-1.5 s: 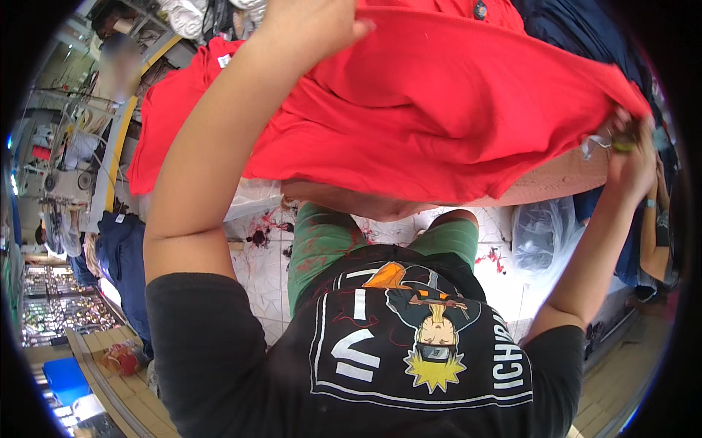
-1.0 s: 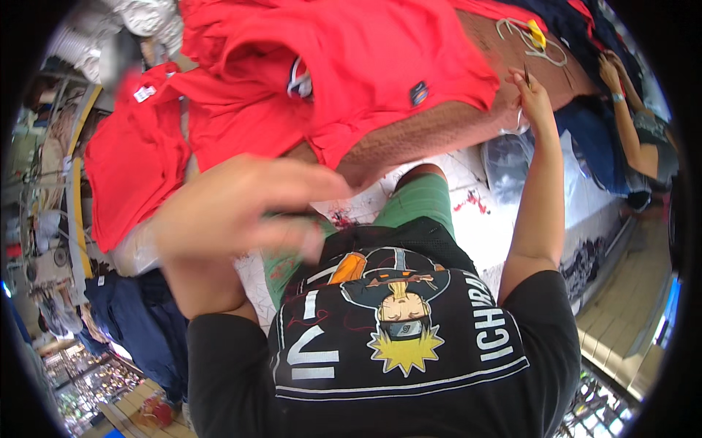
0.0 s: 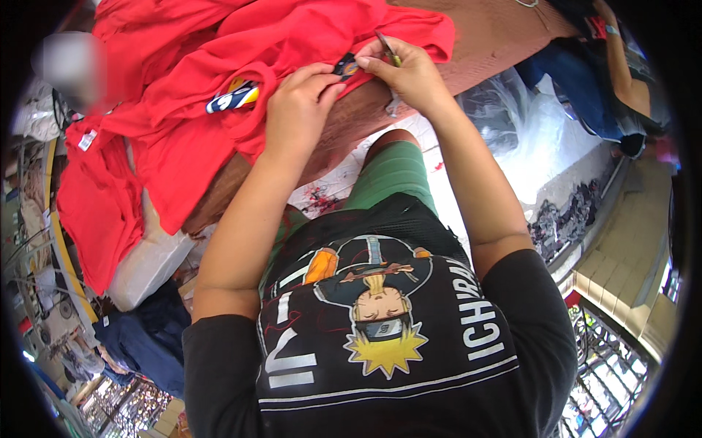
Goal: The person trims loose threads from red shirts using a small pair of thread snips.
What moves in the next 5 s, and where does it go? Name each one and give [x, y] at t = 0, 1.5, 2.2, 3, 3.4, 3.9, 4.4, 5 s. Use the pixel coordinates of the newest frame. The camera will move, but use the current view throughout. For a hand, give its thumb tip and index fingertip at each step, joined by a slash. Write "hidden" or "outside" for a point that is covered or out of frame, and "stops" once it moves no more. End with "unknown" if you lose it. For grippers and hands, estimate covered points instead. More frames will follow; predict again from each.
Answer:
red shirt with logo: [258, 77] [239, 82] [253, 62] [273, 47] [261, 56] [287, 67] [243, 60] [248, 63]
yellow-handled thread snips: [389, 51] [365, 76] [416, 43] [458, 19] [431, 47] [387, 77] [386, 65] [379, 74]
left hand: [339, 86]/[335, 74] [330, 69]/[329, 71] [323, 117]/[337, 102] [289, 106]/[285, 58] [322, 102]/[313, 78] [282, 44]/[281, 39] [321, 87]/[315, 61] [315, 68]/[308, 67]
right hand: [357, 63]/[358, 55] [363, 82]/[359, 70] [397, 50]/[394, 36] [453, 14]/outside [413, 49]/[406, 42] [357, 76]/[350, 87] [349, 73]/[341, 75] [345, 77]/[347, 74]

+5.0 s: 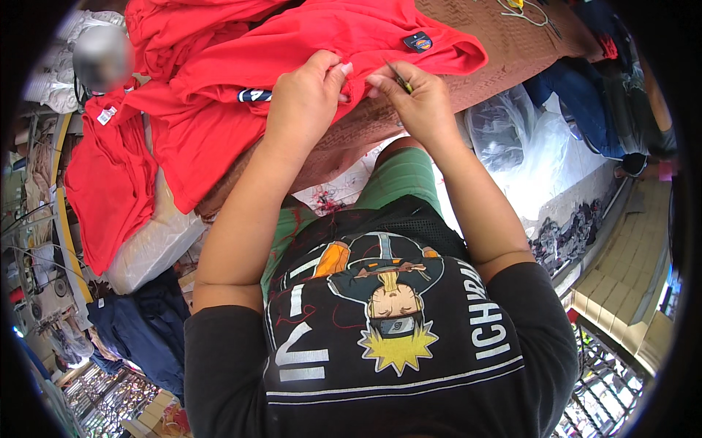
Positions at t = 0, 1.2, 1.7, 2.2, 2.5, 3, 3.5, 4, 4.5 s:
red shirt with logo: [285, 55] [297, 51] [323, 40] [326, 34] [307, 42] [274, 64] [268, 68] stops
yellow-handled thread snips: [401, 80] [409, 84] [381, 85] [378, 80] [388, 76] [402, 68] [401, 92] [394, 97] [391, 97]
left hand: [345, 67]/[337, 67] [368, 82]/[361, 78] [361, 90]/[361, 79] [355, 73]/[352, 69] [364, 85]/[356, 64] [364, 81]/[358, 88] stops
right hand: [371, 80]/[372, 77] [379, 79]/[384, 78] [377, 87]/[380, 74] [358, 93]/[374, 76] [367, 75]/[369, 64] [386, 80]/[391, 58] [394, 102]/[389, 84] [386, 105]/[388, 89] [385, 105]/[384, 89]

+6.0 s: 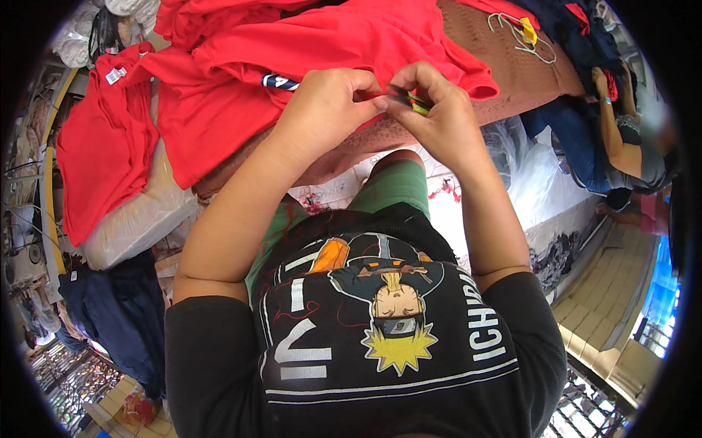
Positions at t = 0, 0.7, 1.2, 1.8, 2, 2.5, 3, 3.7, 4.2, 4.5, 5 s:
red shirt with logo: [302, 53] [301, 55] [302, 57] [301, 56] [341, 31] [313, 54] [313, 55] [319, 53] [321, 56] [313, 54] [323, 64]
yellow-handled thread snips: [410, 101] [417, 102] [415, 108] [419, 109] [447, 91] [474, 87] [405, 100] [405, 98] [417, 107] [414, 111] [444, 96]
left hand: [380, 103]/[373, 95] [378, 90]/[383, 85] [380, 93]/[383, 88] [371, 96]/[378, 90] [337, 87]/[341, 78] [357, 110]/[351, 97] [322, 83]/[330, 119] [368, 101]/[368, 98] [370, 100]/[372, 99] [383, 111]/[373, 115] [357, 124]/[363, 104]
right hand: [384, 99]/[397, 87] [406, 108]/[409, 100] [403, 115]/[408, 106] [407, 117]/[411, 109] [428, 97]/[432, 87] [452, 101]/[455, 80] [379, 103]/[383, 95] [381, 103]/[383, 95] [404, 114]/[409, 98] [404, 116]/[409, 103] [426, 95]/[423, 82]

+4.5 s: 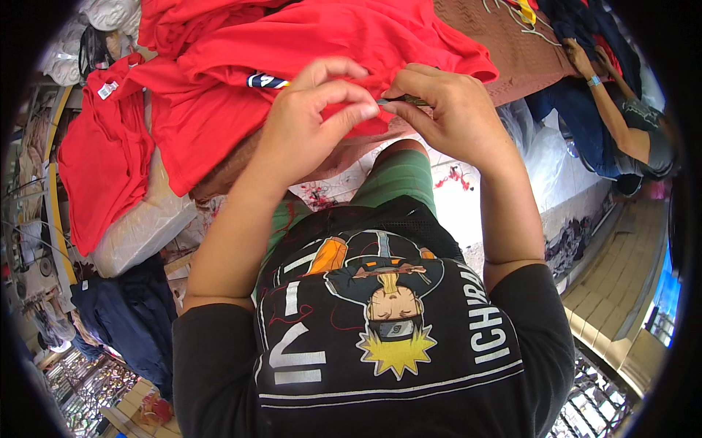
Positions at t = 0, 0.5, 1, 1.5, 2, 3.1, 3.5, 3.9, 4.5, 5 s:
red shirt with logo: [294, 49] [307, 59] [321, 47] [332, 30] [290, 41] [317, 48] [319, 44] [274, 54] [274, 43] [270, 39]
yellow-handled thread snips: [406, 101] [439, 83] [379, 102] [389, 86] [515, 14] [455, 52] [390, 91] [421, 12] [381, 52] [386, 102]
left hand: [371, 103]/[361, 108] [348, 118]/[353, 97] [350, 98]/[353, 82] [363, 93]/[362, 81] [357, 69]/[361, 67] [347, 161]/[325, 125] [300, 67]/[308, 45] [271, 49]/[292, 49] [314, 52]/[326, 45] [321, 55]/[325, 47]
right hand: [396, 107]/[401, 92] [420, 83]/[415, 69] [378, 104]/[372, 89] [383, 88]/[387, 68] [497, 15]/[500, 2] [429, 59]/[432, 42] [364, 90]/[371, 68] [382, 10]/[382, 18] [343, 56]/[350, 50] [355, 96]/[343, 77]

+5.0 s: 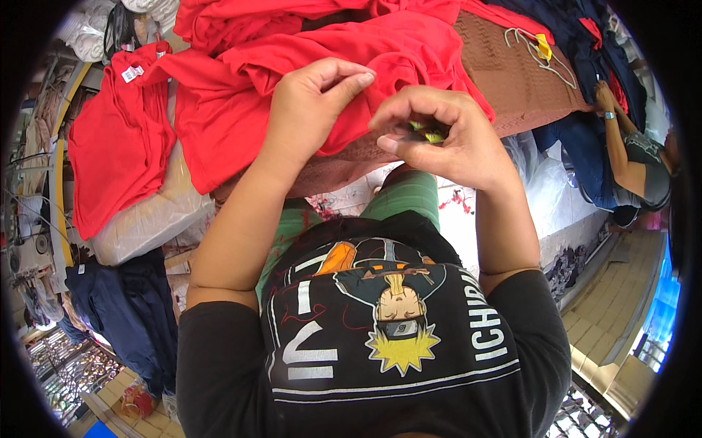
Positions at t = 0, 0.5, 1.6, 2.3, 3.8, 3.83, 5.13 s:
red shirt with logo: [318, 55] [312, 55] [311, 81] [317, 79] [334, 80] [335, 80] [343, 82]
yellow-handled thread snips: [422, 134] [394, 86] hidden [536, 52] [416, 105] [417, 105] [411, 108]
left hand: [365, 79]/[368, 71] [357, 80]/[366, 82] [316, 71]/[335, 71] [432, 210]/[447, 187] [367, 115]/[370, 94] [367, 114]/[370, 94] [384, 129]/[381, 118]
right hand: [396, 124]/[387, 105] [386, 97]/[391, 77] [542, 302]/[524, 290] [522, 58]/[515, 34] [388, 111]/[388, 115] [387, 112]/[388, 116] [398, 114]/[401, 94]

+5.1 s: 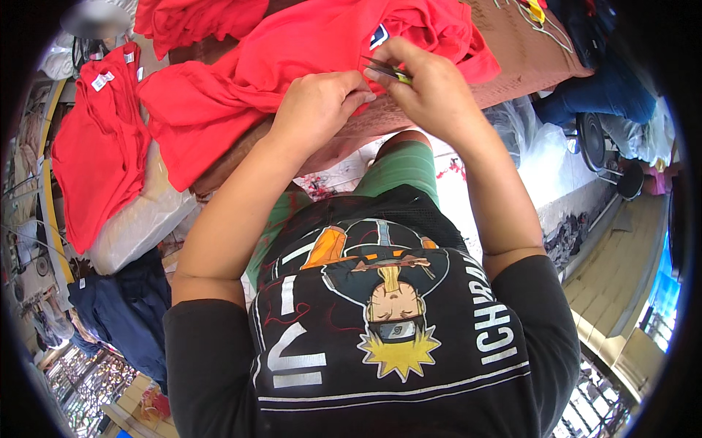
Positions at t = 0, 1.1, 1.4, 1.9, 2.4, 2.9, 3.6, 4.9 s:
yellow-handled thread snips: [392, 72] [391, 86] [402, 79] [394, 84] [401, 85] [394, 89] [385, 75] [405, 84]
left hand: [364, 98]/[360, 87] [363, 90]/[358, 94] [364, 88]/[362, 92] [356, 97]/[360, 88] [364, 91]/[355, 92] [362, 88]/[355, 90] [347, 64]/[348, 65] [360, 91]/[357, 91]
right hand: [377, 80]/[378, 58] [388, 95]/[385, 76] [385, 90]/[383, 68] [375, 90]/[375, 89] [387, 96]/[394, 72] [379, 100]/[381, 87] [356, 91]/[357, 86] [396, 92]/[399, 76]

